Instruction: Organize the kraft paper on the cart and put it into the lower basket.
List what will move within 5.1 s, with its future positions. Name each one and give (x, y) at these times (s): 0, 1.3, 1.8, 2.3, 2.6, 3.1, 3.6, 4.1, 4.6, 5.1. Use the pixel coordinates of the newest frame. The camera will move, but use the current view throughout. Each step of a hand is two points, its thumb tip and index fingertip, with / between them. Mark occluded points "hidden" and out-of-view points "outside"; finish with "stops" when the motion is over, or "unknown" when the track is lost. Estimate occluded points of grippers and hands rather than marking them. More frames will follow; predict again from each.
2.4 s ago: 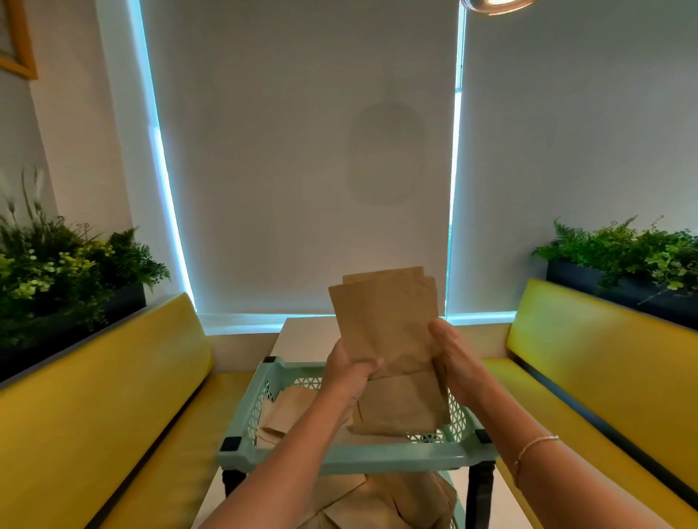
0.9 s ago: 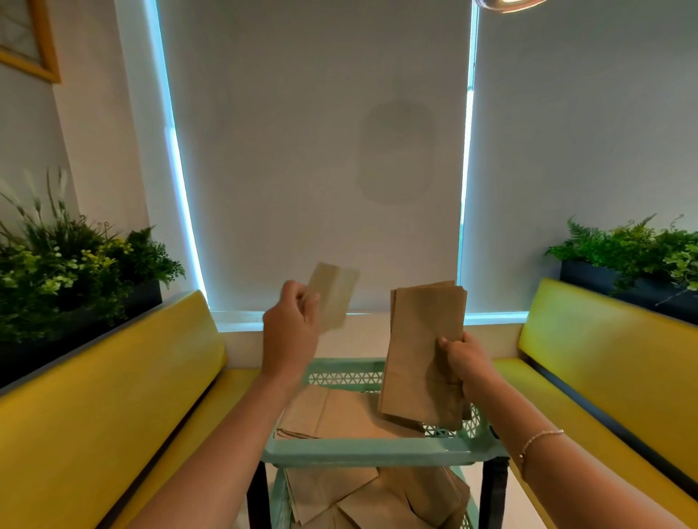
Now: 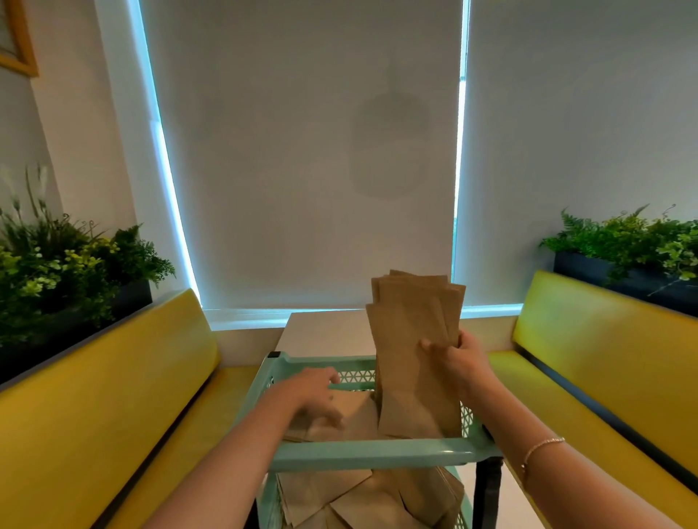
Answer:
stack of large kraft paper bags: (417, 354) (396, 357) (399, 348) (412, 341) (426, 331) (435, 320) (399, 338) (397, 346) (403, 352) (421, 326)
left hand: (347, 422)/(341, 378) (373, 349)/(363, 350) (391, 350)/(369, 330) (356, 424)/(333, 391) (350, 427)/(327, 394) (317, 360)/(307, 355) (359, 323)/(356, 334) (378, 367)/(358, 344) (348, 426)/(335, 386) (347, 428)/(329, 381)
right hand: (420, 339)/(428, 329) (425, 314)/(413, 325) (402, 361)/(407, 340) (413, 350)/(417, 340) (426, 339)/(431, 330) (437, 325)/(446, 317) (418, 327)/(412, 331) (407, 348)/(410, 335) (404, 360)/(408, 351) (425, 329)/(429, 322)

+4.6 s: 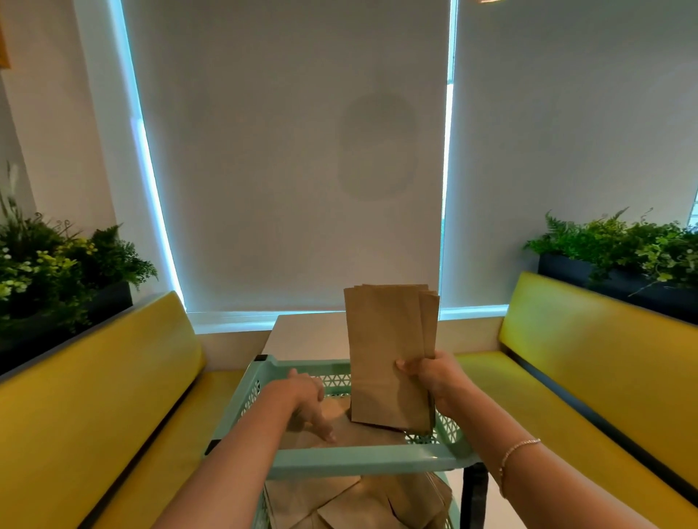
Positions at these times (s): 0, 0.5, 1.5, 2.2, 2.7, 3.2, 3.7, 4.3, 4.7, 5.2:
stack of large kraft paper bags: (392, 357) (410, 329) (403, 349) (400, 344) (379, 346) (394, 344) (432, 320) (354, 332) (356, 333) (357, 386)
left hand: (336, 433)/(323, 392) (335, 436)/(316, 387) (303, 315)/(297, 316) (305, 331)/(304, 331) (354, 345)/(342, 343) (331, 438)/(314, 397) (296, 325)/(290, 323) (358, 336)/(356, 338) (318, 330)/(305, 323) (331, 368)/(309, 346)
right hand: (393, 365)/(397, 355) (414, 333)/(419, 325) (409, 332)/(407, 335) (408, 324)/(415, 324) (382, 334)/(394, 322) (402, 338)/(414, 321) (438, 317)/(451, 306) (385, 317)/(382, 333) (410, 350)/(417, 328) (405, 367)/(412, 335)

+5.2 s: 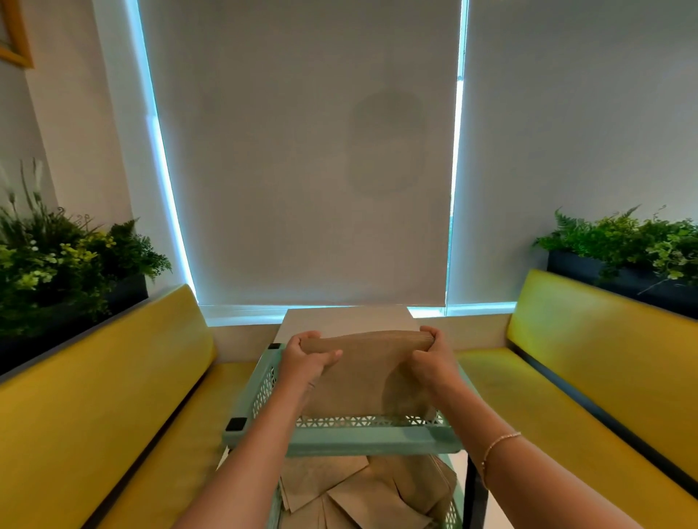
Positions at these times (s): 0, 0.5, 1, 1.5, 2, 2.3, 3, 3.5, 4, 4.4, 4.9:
stack of large kraft paper bags: (366, 373) (364, 380) (365, 377) (356, 396) stops
stack of small kraft paper bags: (377, 496) (377, 496) (377, 496) (377, 496) (377, 496) (377, 496) (368, 506) (360, 509) outside (334, 511) outside
left hand: (342, 355)/(321, 334) (334, 380)/(329, 342) (309, 385)/(306, 357) (304, 392)/(288, 382) (292, 393)/(292, 389) (345, 387)/(337, 383) outside (346, 489)/(303, 453) outside (324, 524)/(310, 507) outside/(311, 525)
right hand: (413, 356)/(419, 326) (411, 372)/(399, 343) (420, 381)/(415, 367) (411, 381)/(413, 388) (405, 383)/(409, 379) (379, 397)/(376, 395) outside (402, 492)/(394, 496) outside (408, 476)/(417, 440) (413, 466)/(410, 464)

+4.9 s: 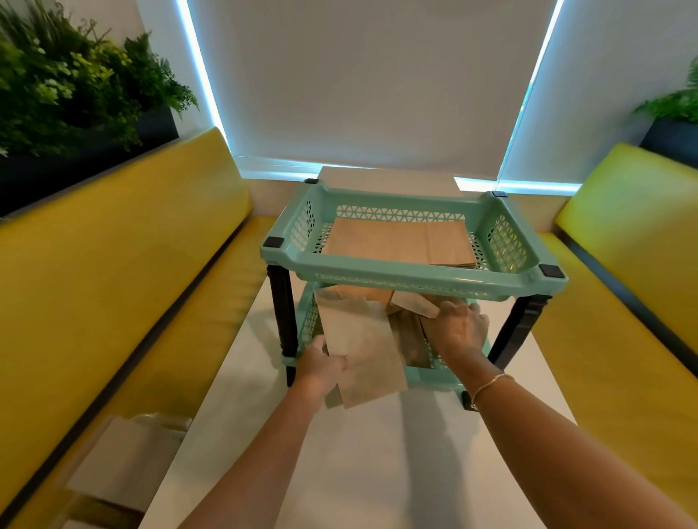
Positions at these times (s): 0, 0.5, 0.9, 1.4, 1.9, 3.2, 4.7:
stack of small kraft paper bags: (361, 350) (364, 351) (359, 364) (360, 367) (358, 366) (373, 361) (358, 360)
left hand: (347, 356)/(343, 342) (340, 361)/(340, 351) (349, 360)/(334, 346) (346, 360)/(324, 344) (342, 361)/(336, 350) (367, 370)/(357, 353) (355, 346)/(336, 342)
right hand: (444, 312)/(440, 311) (417, 326)/(415, 324) (416, 326)/(436, 310) (445, 310)/(453, 286) (438, 298)/(436, 297) (394, 342)/(401, 346) (445, 328)/(446, 319)

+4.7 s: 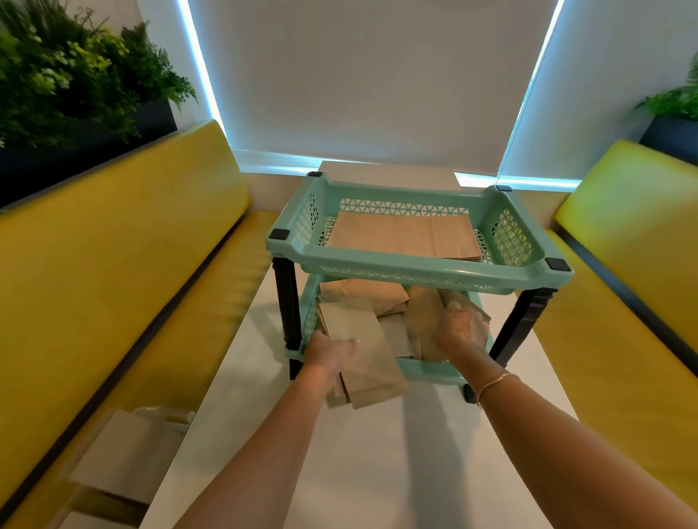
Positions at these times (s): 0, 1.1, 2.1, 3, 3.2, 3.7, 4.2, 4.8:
stack of small kraft paper bags: (361, 353) (368, 349) (369, 353) (371, 354) (361, 348) (362, 354) (371, 357) (385, 398)
left hand: (359, 340)/(340, 336) (342, 324)/(347, 336) (360, 342)/(337, 336) (360, 329)/(342, 326) (358, 333)/(339, 324) (356, 337)/(337, 327) (358, 338)/(340, 335) (365, 413)/(365, 390)
right hand: (448, 322)/(449, 314) (408, 328)/(413, 336) (404, 332)/(408, 341) (386, 333)/(388, 340) (439, 310)/(448, 292) (450, 291)/(449, 295) (401, 333)/(402, 342) (416, 445)/(418, 407)

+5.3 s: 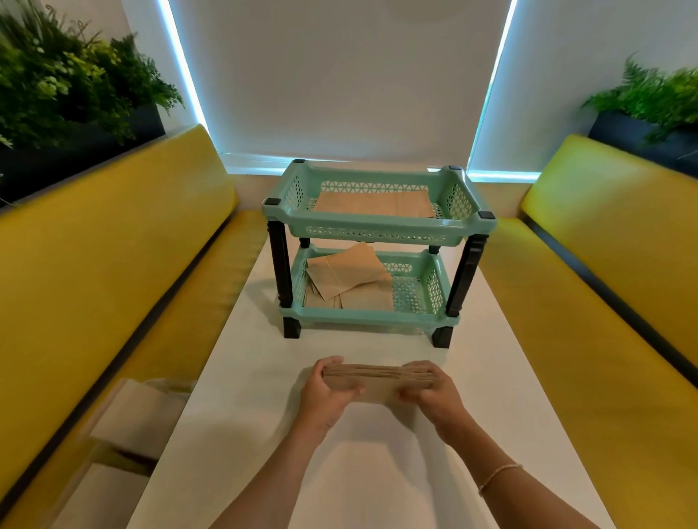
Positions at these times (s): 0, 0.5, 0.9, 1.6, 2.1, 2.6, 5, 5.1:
stack of small kraft paper bags: (378, 382) (403, 391) (407, 398) stops
bunch of loose kraft paper bags: (347, 273) (347, 273) (347, 273) (366, 281) (362, 278) (374, 288) (393, 283) (382, 282)
left hand: (365, 389)/(346, 359) (376, 381)/(358, 353) (353, 287)/(349, 277) (365, 286)/(344, 260) (353, 257)/(345, 252) (360, 285)/(355, 278) (373, 274)/(370, 274) (356, 265)/(351, 261)
right hand: (400, 399)/(402, 376) (423, 379)/(445, 360) (392, 303)/(396, 287) (384, 285)/(392, 277) (380, 277)/(389, 280) (404, 272)/(402, 277) (425, 264)/(422, 266) (427, 264)/(422, 264)

